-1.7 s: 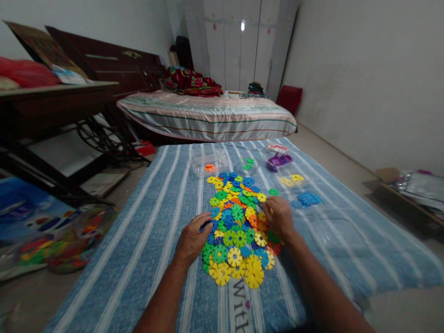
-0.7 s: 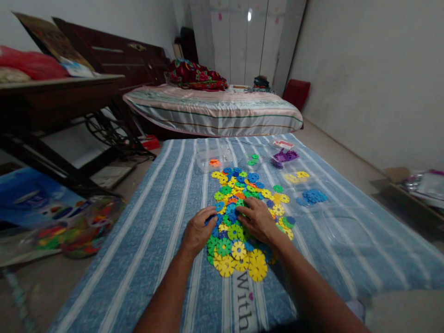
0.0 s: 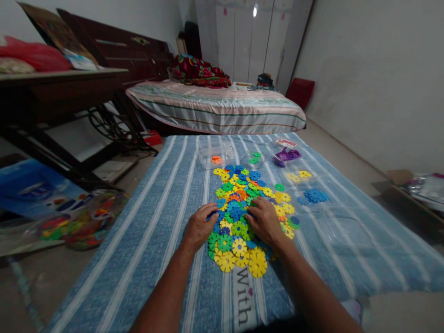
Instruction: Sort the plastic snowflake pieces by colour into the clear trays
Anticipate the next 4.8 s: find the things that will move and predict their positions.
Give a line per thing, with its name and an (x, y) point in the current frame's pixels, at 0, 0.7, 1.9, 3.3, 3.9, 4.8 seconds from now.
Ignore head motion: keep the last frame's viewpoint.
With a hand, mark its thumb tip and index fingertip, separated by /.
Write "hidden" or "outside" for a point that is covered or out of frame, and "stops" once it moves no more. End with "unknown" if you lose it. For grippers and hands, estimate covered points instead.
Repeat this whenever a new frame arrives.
blue snowflake piece: hidden hidden (249, 219) (316, 188) hidden hidden
right hand: (246, 215)/(245, 214) (241, 227)/(247, 222) (256, 222)/(256, 222) (309, 184)/(309, 181) (255, 240)/(252, 235) (241, 242)/(245, 234)

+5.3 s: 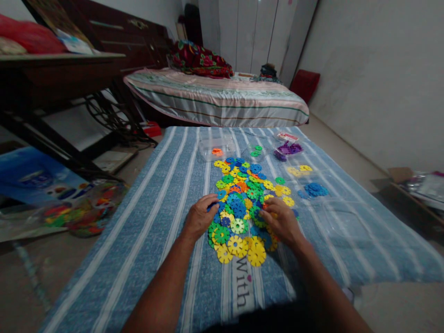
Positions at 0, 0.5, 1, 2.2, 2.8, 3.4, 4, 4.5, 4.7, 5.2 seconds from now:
blue snowflake piece: hidden hidden hidden hidden (241, 211) (248, 202) hidden hidden hidden hidden
blue snowflake piece: hidden hidden hidden hidden hidden hidden hidden (240, 207) (239, 211) (314, 182)
right hand: (261, 210)/(261, 216) (278, 197)/(275, 198) (242, 216)/(236, 206) (257, 204)/(254, 202) (241, 214)/(241, 211) (248, 206)/(246, 210) (274, 193)/(272, 194) (238, 213)/(239, 208) (240, 209)/(240, 213) (306, 178)/(306, 176)

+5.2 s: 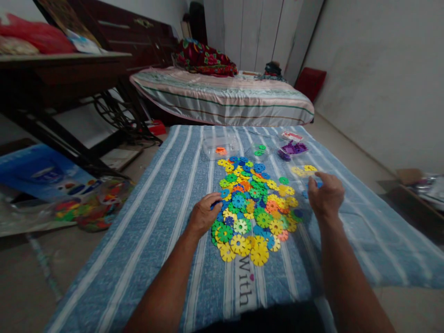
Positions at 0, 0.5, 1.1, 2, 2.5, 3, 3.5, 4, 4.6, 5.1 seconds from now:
blue snowflake piece: hidden hidden (252, 225) (318, 189) hidden hidden hidden hidden hidden hidden
blue snowflake piece: hidden hidden hidden hidden hidden hidden hidden (240, 224) (250, 217) hidden
right hand: (311, 178)/(310, 176) (227, 248)/(225, 233) (250, 231)/(249, 223) (308, 183)/(309, 186) (228, 244)/(227, 232) (258, 217)/(253, 221) (233, 243)/(234, 228) (235, 236)/(237, 235) (253, 224)/(251, 227) (295, 197)/(295, 196)

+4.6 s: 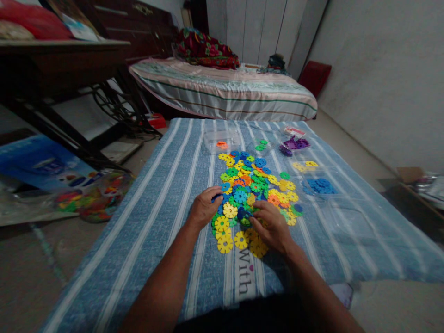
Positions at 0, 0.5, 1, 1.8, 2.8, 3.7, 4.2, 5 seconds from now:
blue snowflake piece: hidden hidden hidden hidden hidden (270, 215) (326, 184) hidden
right hand: (253, 218)/(251, 220) (296, 191)/(295, 191) (232, 232)/(230, 228) (274, 236)/(264, 229) (267, 235)/(262, 234) (270, 223)/(266, 224) (316, 175)/(314, 178) (232, 234)/(230, 227)

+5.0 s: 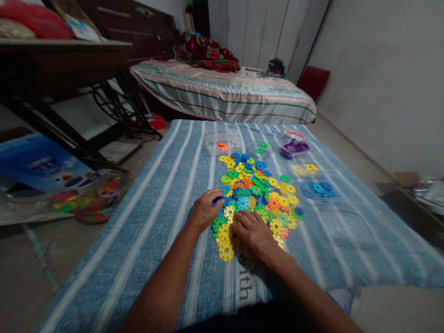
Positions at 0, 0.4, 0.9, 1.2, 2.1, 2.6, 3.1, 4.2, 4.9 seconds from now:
blue snowflake piece: hidden hidden (243, 199) (247, 202) (311, 187) hidden hidden hidden hidden
blue snowflake piece: hidden hidden hidden hidden hidden hidden hidden (224, 200) (312, 184)
right hand: (233, 237)/(230, 230) (245, 217)/(242, 218) (245, 215)/(243, 206) (246, 219)/(248, 211) (302, 181)/(303, 180) (245, 225)/(245, 223) (246, 227)/(246, 229) (224, 208)/(225, 210) (308, 178)/(305, 181)

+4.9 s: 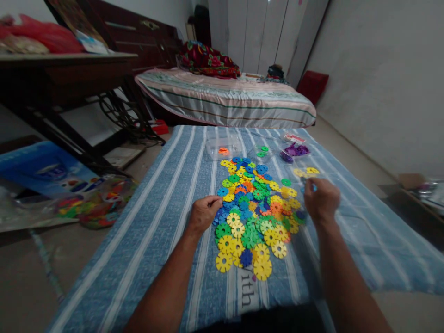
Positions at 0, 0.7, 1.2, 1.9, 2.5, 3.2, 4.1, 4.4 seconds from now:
blue snowflake piece: hidden hidden (238, 217) (250, 214) hidden hidden hidden hidden
blue snowflake piece: hidden hidden hidden hidden hidden (231, 215) (260, 208) (323, 188)
left hand: (222, 201)/(223, 201) (226, 209)/(227, 206) (226, 212)/(228, 206) (226, 204)/(229, 204) (229, 215)/(230, 206) stops
right hand: (309, 181)/(306, 184) (228, 230)/(229, 227) (237, 220)/(239, 223) (243, 212)/(243, 217) (271, 200)/(270, 202) (231, 223)/(230, 218) (265, 206)/(265, 210) (314, 180)/(313, 183)

